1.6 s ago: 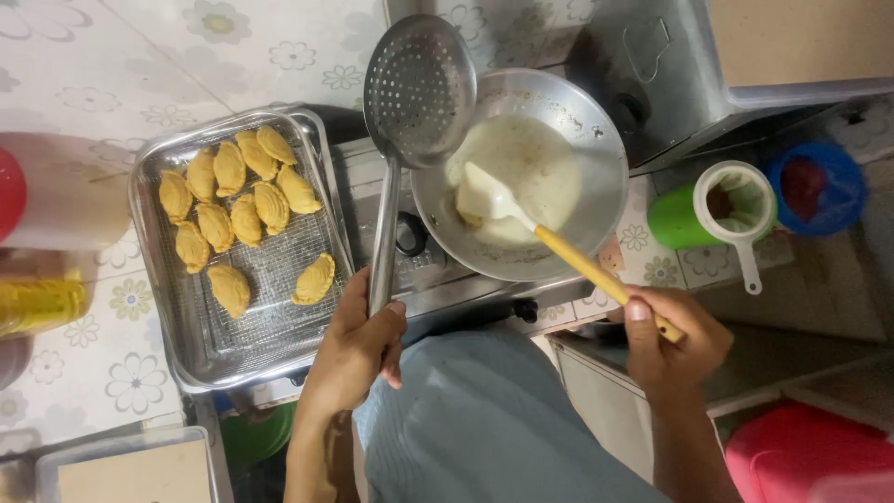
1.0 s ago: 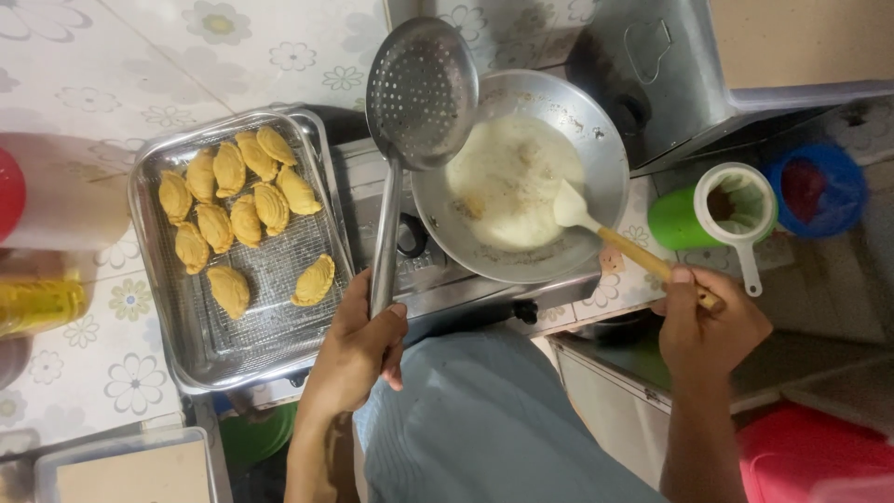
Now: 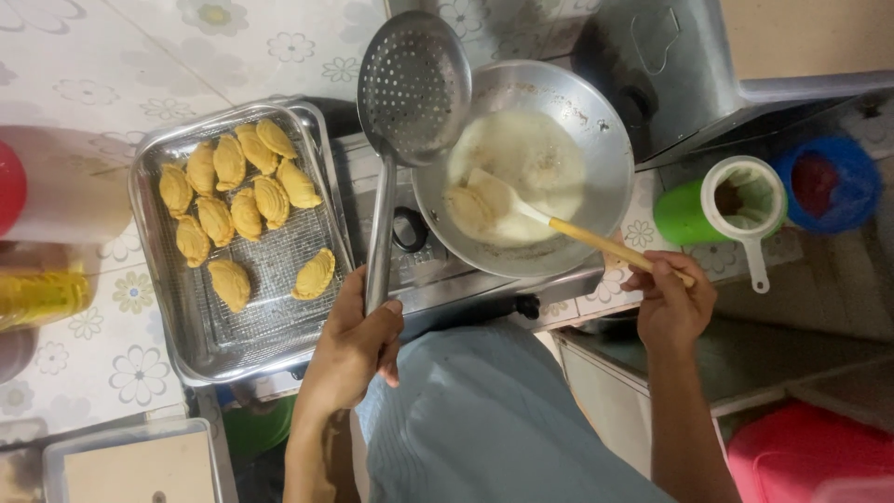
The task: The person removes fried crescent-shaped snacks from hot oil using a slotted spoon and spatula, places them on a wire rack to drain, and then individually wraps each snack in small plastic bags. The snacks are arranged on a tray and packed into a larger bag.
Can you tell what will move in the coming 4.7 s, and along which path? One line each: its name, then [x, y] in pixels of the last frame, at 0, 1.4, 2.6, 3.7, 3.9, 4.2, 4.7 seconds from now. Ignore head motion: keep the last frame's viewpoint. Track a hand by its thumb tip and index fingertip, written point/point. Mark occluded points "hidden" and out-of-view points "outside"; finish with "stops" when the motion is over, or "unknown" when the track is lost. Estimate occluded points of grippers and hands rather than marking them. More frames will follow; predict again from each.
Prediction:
metal slotted spoon: [408, 115] [430, 129] [489, 135] [493, 130] [492, 127] [490, 118] [495, 118]
white spatula with yellow handle: [556, 225] [578, 209] [604, 233] [621, 192] [631, 185] [640, 176] [608, 189]
golden crescent-shaped snack: hidden hidden hidden [537, 121] [534, 114] [534, 104] [530, 116]
left hand: [399, 309]/[398, 296] [423, 289]/[403, 256] [455, 270]/[447, 244] [451, 256]/[461, 241] [448, 254]/[459, 238] [447, 254]/[459, 235] [454, 267]/[467, 240]
right hand: [659, 263]/[653, 255] [625, 252]/[621, 252] [649, 260]/[639, 270] [688, 244]/[684, 237] [695, 243]/[687, 241] [702, 253]/[695, 250] [665, 261]/[659, 261]

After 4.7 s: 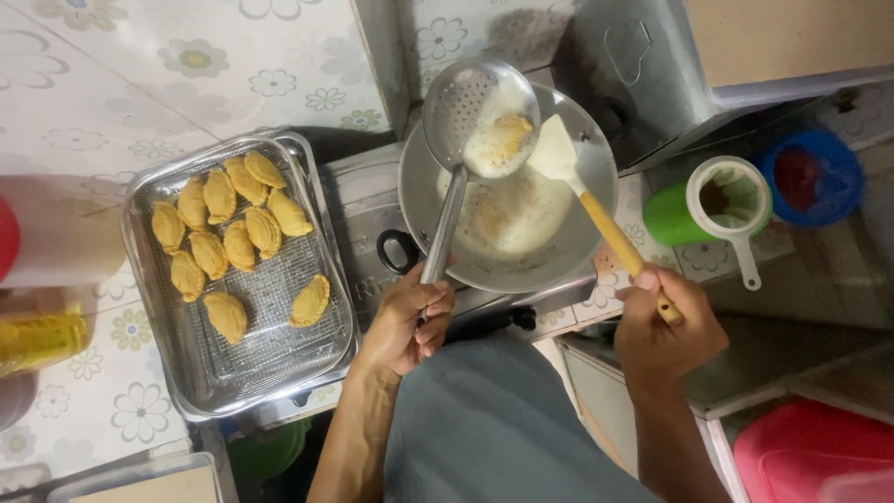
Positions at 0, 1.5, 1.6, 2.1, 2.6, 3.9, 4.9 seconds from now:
metal slotted spoon: [474, 140] [459, 135] [457, 133] [450, 132] [430, 122] [419, 144] [409, 140]
white spatula with yellow handle: [588, 203] [631, 201] [629, 216] [586, 239] [558, 222] [557, 211] [579, 212]
golden crescent-shaped snack: [507, 136] [445, 129] [443, 128] [446, 127] [440, 120] [443, 161] [437, 156]
left hand: [443, 287]/[455, 258] [439, 284]/[449, 261] [436, 283]/[448, 258] [430, 282]/[442, 259] [411, 282]/[426, 247] [400, 309]/[409, 271] [391, 315]/[401, 288]
right hand: [648, 270]/[642, 270] [697, 265]/[680, 274] [689, 269]/[684, 272] [657, 261]/[651, 259] [625, 242]/[622, 242] [618, 237]/[619, 232] [667, 268]/[661, 255]

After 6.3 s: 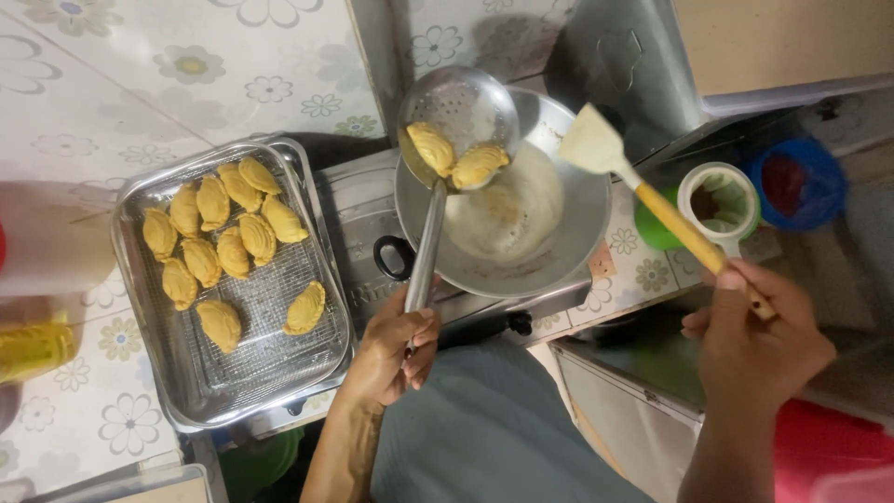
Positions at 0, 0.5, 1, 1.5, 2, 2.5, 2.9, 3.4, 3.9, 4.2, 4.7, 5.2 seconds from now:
metal slotted spoon: [453, 152] [438, 143] [427, 141] stops
white spatula with yellow handle: [645, 193] [579, 227] [549, 233] [567, 215] [547, 236] [561, 236] [580, 239] [578, 241] [544, 230] [548, 235] [536, 249] [536, 250]
golden crescent-shaped snack: [479, 165] [466, 155] [456, 153] stops
golden crescent-shaped snack: [432, 147] [415, 137] [405, 137] [399, 136] [404, 138] [404, 136] [410, 138] [412, 136] [410, 136] stops
golden crescent-shaped snack: [500, 205] [499, 204] [447, 225] [467, 216] [459, 227] [465, 237] [475, 235] [480, 231] [454, 227] [454, 233] [444, 236] [443, 238]
left hand: [429, 313]/[444, 284] [417, 309]/[430, 278] [404, 316]/[417, 275] [403, 314]/[418, 278] [405, 314]/[419, 282] [405, 312]/[420, 280] [407, 311]/[421, 281] [409, 312]/[423, 280] [405, 315]/[420, 276] stops
right hand: [730, 273]/[729, 261] [658, 257]/[653, 250] [644, 264]/[639, 260] [650, 261]/[645, 253] [633, 261]/[627, 255] [656, 267]/[652, 259] [674, 268]/[667, 261] [659, 253]/[650, 253] [638, 253]/[631, 245] [648, 259]/[640, 251] [633, 261]/[625, 258] [635, 262]/[627, 260]

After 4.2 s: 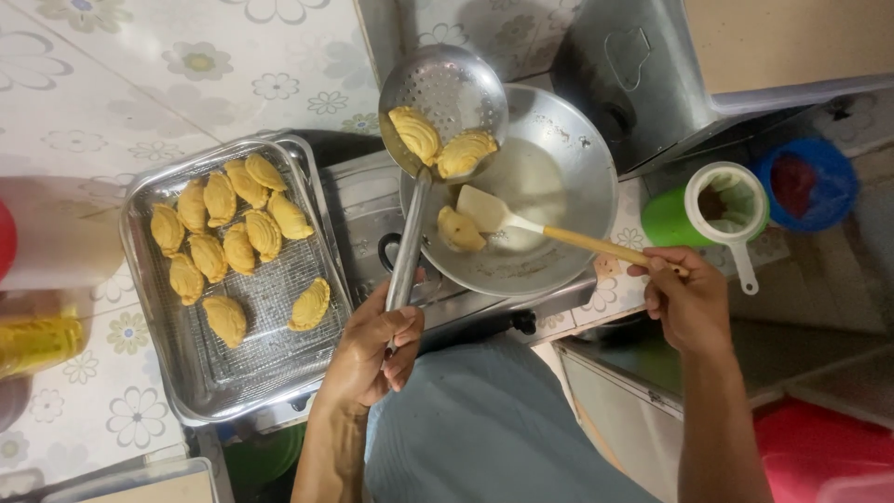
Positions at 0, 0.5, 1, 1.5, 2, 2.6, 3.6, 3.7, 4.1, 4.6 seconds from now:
metal slotted spoon: [437, 138] [436, 139] [435, 137] [437, 132] [436, 132] [432, 138] [474, 163] [479, 161] [488, 151] [479, 154]
white spatula with yellow handle: [553, 233] [542, 248] [542, 249] [541, 250] [548, 247] [589, 237] [585, 163] [588, 156] [660, 149] [581, 169]
golden crescent-shaped snack: [465, 154] [464, 154] [463, 153] [467, 148] [465, 148] [461, 151] [500, 179] [505, 177] [516, 168] [505, 172]
golden crescent-shaped snack: [415, 134] [414, 135] [411, 133] [415, 127] [413, 127] [411, 134] [453, 159] [458, 159] [466, 149] [458, 153]
golden crescent-shaped snack: [460, 231] [449, 234] [448, 236] [448, 236] [456, 229] [500, 203] [480, 130] [483, 128] [494, 115] [484, 129]
left hand: [409, 313]/[424, 272] [409, 313]/[424, 274] [406, 313]/[421, 273] [407, 311]/[421, 270] [407, 309]/[421, 267] [410, 305]/[423, 273] [438, 319]/[454, 293] [438, 323]/[454, 295] [442, 325]/[460, 293] [443, 323]/[460, 289]
right hand: [655, 259]/[647, 250] [640, 261]/[631, 258] [641, 262]/[633, 259] [642, 261]/[633, 260] [651, 263]/[642, 260] [695, 264]/[686, 261] [689, 210]/[686, 202] [691, 216]/[686, 205] [756, 268]/[756, 253] [673, 270]/[670, 266]

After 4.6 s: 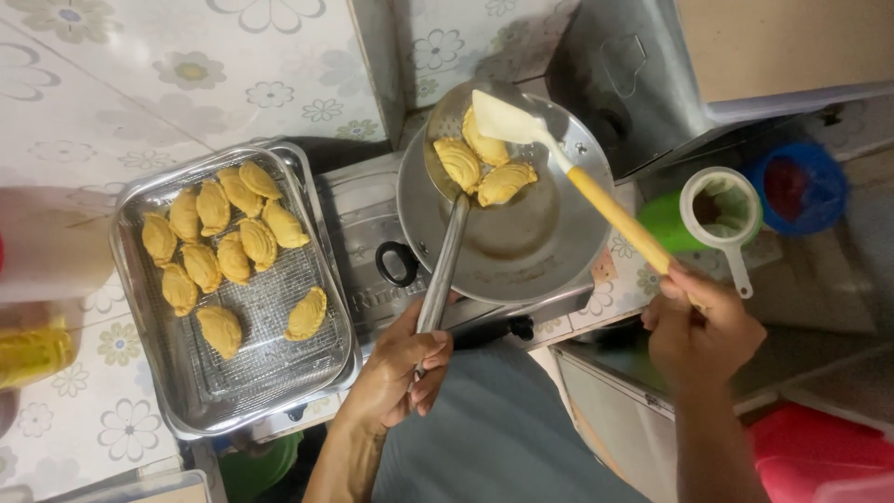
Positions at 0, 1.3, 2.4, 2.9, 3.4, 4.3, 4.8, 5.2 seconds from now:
metal slotted spoon: [478, 165] [480, 166] [479, 178] [461, 173] [464, 185] [469, 212] [369, 276] [194, 376]
white spatula with yellow handle: [580, 179] [601, 170] [612, 190] [611, 175] [603, 202] [613, 275] [507, 311] [336, 355]
golden crescent-shaped snack: [504, 183] [508, 183] [510, 191] [495, 182] [498, 193] [508, 225] [432, 271] [267, 357]
golden crescent-shaped snack: [457, 163] [459, 163] [459, 179] [442, 174] [443, 187] [457, 209] [366, 269] [192, 375]
golden crescent-shaped snack: [483, 140] [488, 133] [485, 147] [465, 139] [465, 152] [485, 181] [386, 237] [192, 345]
left hand: [444, 336]/[460, 300] [443, 342]/[460, 302] [442, 337]/[456, 307] [437, 341]/[452, 307] [442, 357]/[455, 327] [436, 396]/[450, 347] [347, 473]/[370, 420] outside
right hand: [672, 281]/[670, 277] [694, 280]/[696, 277] [687, 280]/[688, 266] [678, 266]/[679, 258] [686, 284]/[685, 274] [674, 378]/[678, 360] [594, 423]/[598, 399] [435, 422]/[433, 402]

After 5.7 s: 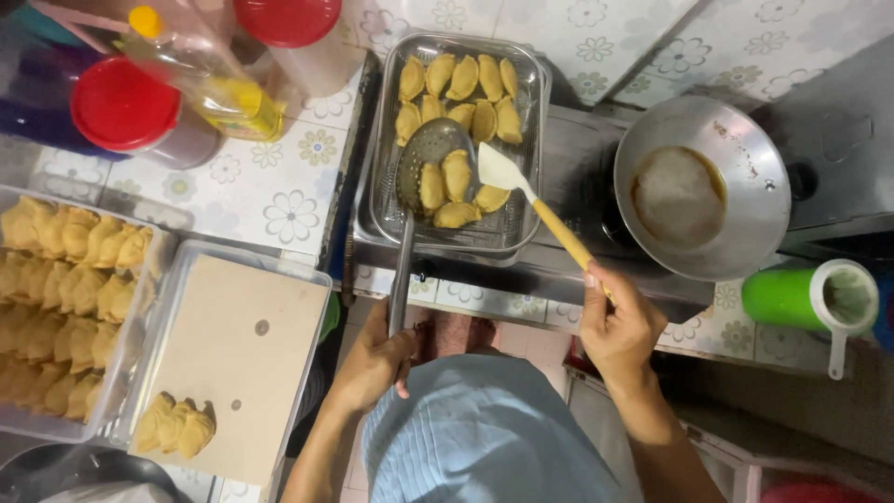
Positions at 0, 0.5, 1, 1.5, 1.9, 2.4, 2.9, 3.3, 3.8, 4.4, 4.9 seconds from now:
metal slotted spoon: [429, 184] [409, 152] [375, 139] [371, 142] [351, 139] [351, 130] [365, 130] [362, 129] [387, 135] [650, 118] [787, 172]
white spatula with yellow handle: [541, 208] [560, 199] [477, 177] [480, 183] [452, 227] [473, 177] [487, 194] [494, 220] [509, 196] [776, 212] [774, 252]
golden crescent-shaped snack: [432, 186] [441, 185] [441, 185] [441, 185] [441, 185] [441, 185] [441, 185] [438, 185] [447, 165] stops
golden crescent-shaped snack: [457, 173] [474, 183] stops
golden crescent-shaped snack: [423, 174] [423, 174] [424, 167] [408, 187] [400, 182] [417, 168] stops
left hand: [407, 338]/[414, 318] [398, 316]/[384, 284] [380, 306]/[364, 272] [381, 304]/[372, 277] [368, 300]/[360, 272] [367, 301]/[356, 271] [372, 297]/[365, 271] [372, 297]/[362, 269] [382, 299]/[384, 272] [556, 283]/[553, 238] [670, 296]/[660, 260]
right hand: [594, 275]/[596, 266] [599, 275]/[594, 270] [500, 246]/[496, 239] [510, 253]/[504, 243] [502, 292]/[494, 287] [514, 251]/[508, 244] [533, 265]/[527, 254] [543, 280]/[537, 274] [555, 263]/[551, 257] [795, 337]/[801, 329] [756, 352]/[760, 343]

